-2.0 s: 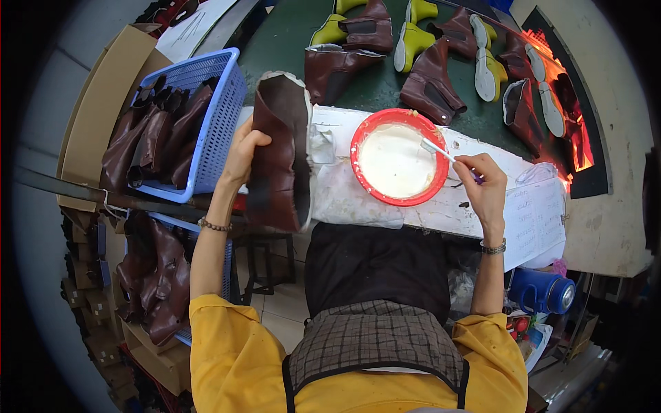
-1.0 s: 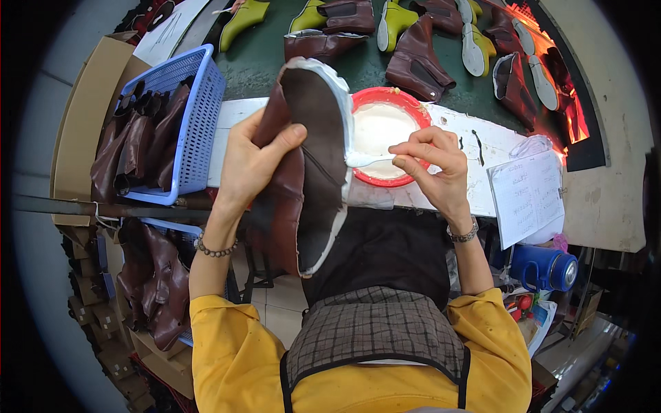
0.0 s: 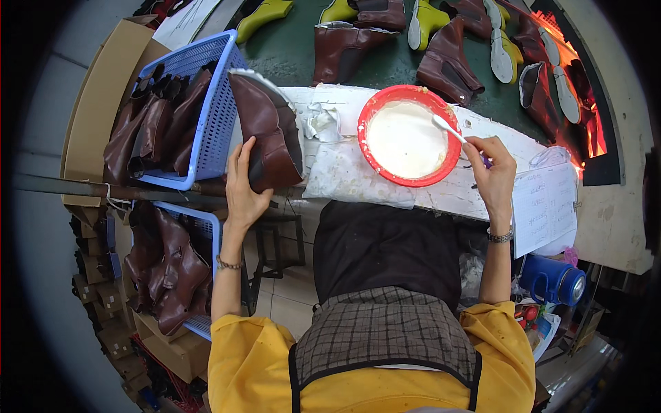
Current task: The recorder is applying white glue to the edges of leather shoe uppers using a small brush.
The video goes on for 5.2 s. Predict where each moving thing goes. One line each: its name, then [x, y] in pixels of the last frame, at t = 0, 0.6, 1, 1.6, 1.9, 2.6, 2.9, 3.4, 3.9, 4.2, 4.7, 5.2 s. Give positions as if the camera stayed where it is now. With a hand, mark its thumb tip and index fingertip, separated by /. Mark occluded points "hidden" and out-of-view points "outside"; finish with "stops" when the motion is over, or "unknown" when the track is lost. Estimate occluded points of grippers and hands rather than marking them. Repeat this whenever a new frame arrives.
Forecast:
white glue toothbrush: [458, 136] [433, 100] [421, 158] [444, 147] [426, 141] [442, 140] [433, 135] [420, 144] [383, 146] [423, 165] [426, 150] [475, 122]
brown leather boot upper: [268, 134] [351, 141] [333, 106] [285, 126] [310, 175] [297, 170] [328, 180] [351, 196] [388, 219] [342, 224] [323, 180] [282, 51]
left hand: [267, 185]/[255, 138] [328, 210]/[324, 165] [328, 169]/[303, 122] [268, 194]/[277, 167] [256, 219]/[281, 182] [242, 205]/[263, 177] [263, 214]/[287, 184] [296, 230]/[326, 199] [317, 241]/[340, 232] [289, 236]/[306, 222] [269, 215]/[281, 174] [279, 70]/[282, 60]
right hand: [467, 146]/[469, 140] [442, 110]/[445, 101] [430, 163]/[434, 150] [457, 143]/[459, 140] [438, 140]/[439, 127] [456, 147]/[459, 141] [446, 140]/[446, 130] [437, 146]/[435, 134] [407, 147]/[402, 132] [432, 170]/[433, 155] [439, 153]/[438, 141] [475, 135]/[470, 135]

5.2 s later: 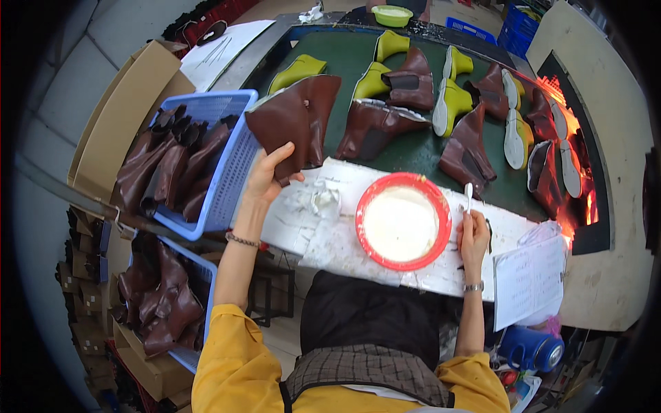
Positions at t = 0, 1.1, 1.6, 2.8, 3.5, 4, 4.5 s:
white glue toothbrush: [469, 203] [475, 201] [441, 229] [411, 230] [397, 244] [400, 212] [449, 202]
brown leather boot upper: [294, 122] [349, 73] stops
brown leather boot upper: hidden [177, 274] [160, 277] [332, 281] [320, 224] [326, 277] [298, 202]
left hand: [289, 145]/[293, 132] [200, 279]/[158, 256] [153, 276]/[143, 262] [338, 263]/[344, 246] [316, 202]/[308, 183] [329, 264]/[354, 229] [310, 197]/[288, 157]
right hand: [467, 216]/[463, 215] [474, 214]/[470, 211] [450, 233]/[453, 230] [425, 234]/[425, 226] [412, 249]/[414, 240] [417, 216]/[415, 207] [457, 212]/[457, 207]

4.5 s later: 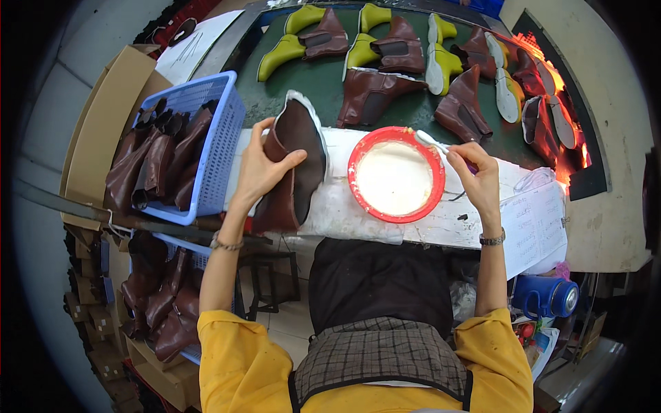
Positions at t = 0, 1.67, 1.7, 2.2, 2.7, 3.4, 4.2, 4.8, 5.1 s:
white glue toothbrush: [442, 148] [387, 168] [387, 168] [430, 174] [411, 172] [377, 173] [400, 185] [397, 179] [358, 169]
brown leather boot upper: [291, 165] [328, 222] [330, 221] [319, 210] [341, 226] [360, 240] [358, 234] [358, 236] [367, 249]
left hand: [303, 157]/[278, 124] [247, 227]/[277, 218] [248, 227]/[279, 219] [232, 224]/[273, 200] [280, 246]/[306, 211] [317, 258]/[335, 220] [294, 249]/[318, 213] [305, 259]/[330, 217] [316, 270]/[339, 232]
right hand: [451, 157]/[450, 152] [413, 169]/[411, 157] [407, 169]/[403, 157] [440, 182]/[440, 175] [425, 176]/[426, 162] [397, 176]/[397, 167] [419, 183]/[419, 170] [415, 181]/[413, 169] [380, 170]/[375, 157]

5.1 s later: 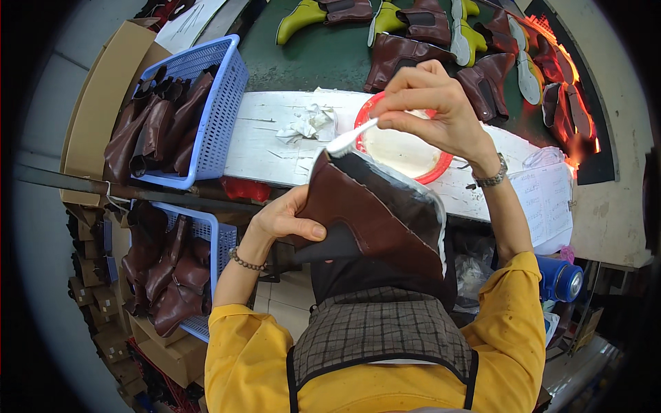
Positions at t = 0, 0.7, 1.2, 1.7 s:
white glue toothbrush: [364, 128] [379, 121] [363, 191] [476, 115]
brown leather boot upper: [372, 215] [293, 115] [285, 104] [288, 90]
left hand: [318, 236]/[343, 197] [305, 176]/[281, 152] [291, 163]/[286, 139] [275, 128]/[276, 112]
right hand: [387, 129]/[382, 116] [397, 131]/[396, 114] [386, 198]/[383, 186] [474, 125]/[469, 129]

